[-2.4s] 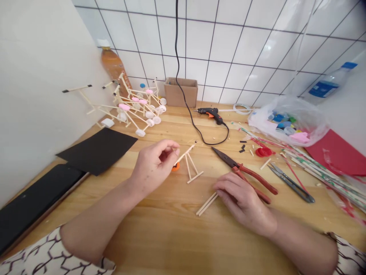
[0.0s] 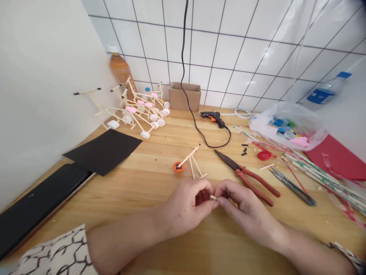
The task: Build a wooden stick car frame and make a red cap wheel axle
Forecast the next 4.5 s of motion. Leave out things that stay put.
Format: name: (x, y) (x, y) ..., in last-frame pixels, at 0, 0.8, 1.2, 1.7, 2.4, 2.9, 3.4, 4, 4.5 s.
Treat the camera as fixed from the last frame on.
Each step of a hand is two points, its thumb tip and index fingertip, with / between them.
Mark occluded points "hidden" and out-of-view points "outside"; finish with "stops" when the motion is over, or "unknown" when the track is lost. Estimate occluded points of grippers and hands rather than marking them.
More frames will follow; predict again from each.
left hand: (217, 202)/(213, 203) (213, 193)/(209, 205) (212, 197)/(210, 203) (210, 195)/(205, 207) (212, 196)/(205, 208) (211, 196)/(207, 208) (211, 199)/(205, 211) stops
right hand: (218, 197)/(219, 204) (216, 196)/(218, 204) (217, 197)/(222, 209) (217, 197)/(223, 211) (217, 201)/(220, 210) (217, 203)/(219, 210) (217, 202)/(220, 212) stops

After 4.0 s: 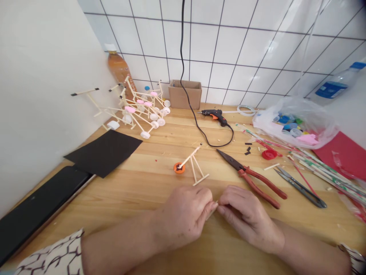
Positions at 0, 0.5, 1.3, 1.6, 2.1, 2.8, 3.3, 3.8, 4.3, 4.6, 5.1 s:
wooden stick frame with orange cap wheel: (193, 163) (193, 163) (195, 163) (194, 163) (195, 164) (197, 166) (196, 166) (196, 166) (202, 173) stops
short wooden stick: (217, 202) (218, 203) (218, 195) (225, 189) stops
left hand: (213, 203)/(205, 215) (214, 203)/(206, 215) (191, 163)/(196, 162) (189, 159)/(194, 156) (193, 173)/(191, 149) (196, 182)/(198, 152) (196, 181)/(198, 152) (196, 181)/(198, 152) (202, 179)/(203, 152) (200, 176)/(205, 151) (199, 175)/(203, 150)
right hand: (221, 206)/(222, 217) (221, 206)/(223, 218) (224, 197)/(222, 202) (228, 184)/(226, 187) (204, 167)/(205, 171) (201, 169)/(204, 173) stops

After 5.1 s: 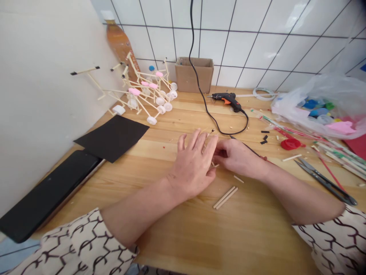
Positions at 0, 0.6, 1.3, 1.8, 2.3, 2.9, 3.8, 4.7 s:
wooden stick frame with orange cap wheel: (213, 163) (213, 163) (213, 161) (213, 160) (213, 160) (213, 160) (205, 152) (205, 154)
left hand: (210, 164)/(216, 137) (210, 164)/(215, 137) (211, 164)/(213, 137) (211, 165)/(215, 139) (210, 165)/(215, 140) (209, 165)/(215, 141) (213, 153)/(211, 138) (204, 175)/(203, 145)
right hand: (213, 158)/(214, 161) (214, 158)/(214, 161) (223, 164)/(219, 164) stops

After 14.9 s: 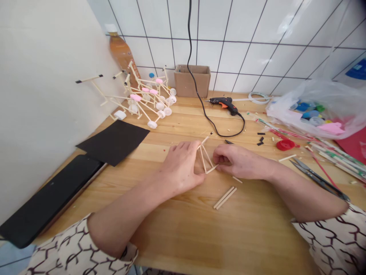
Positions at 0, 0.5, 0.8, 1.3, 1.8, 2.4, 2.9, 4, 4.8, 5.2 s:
pair of wooden sticks: (225, 198) (225, 198) (225, 198) (225, 198) (225, 198) (226, 196) (227, 197) (225, 188) (223, 186) (225, 178)
left hand: (202, 172)/(203, 147) (202, 172)/(203, 148) (203, 172)/(203, 147) (203, 148)/(196, 146) (208, 154)/(200, 163) (225, 208)/(215, 201) (218, 200)/(215, 204) (215, 192)/(214, 200) (213, 190)/(214, 196) (213, 187)/(218, 189)
right hand: (222, 166)/(218, 167) (222, 166)/(218, 166) (222, 166)/(218, 167) (224, 162)/(220, 164) (239, 171)/(239, 177) (238, 192)/(241, 201) (240, 184)/(243, 192) (243, 175)/(241, 181) (236, 182)/(230, 188) (240, 172)/(236, 180)

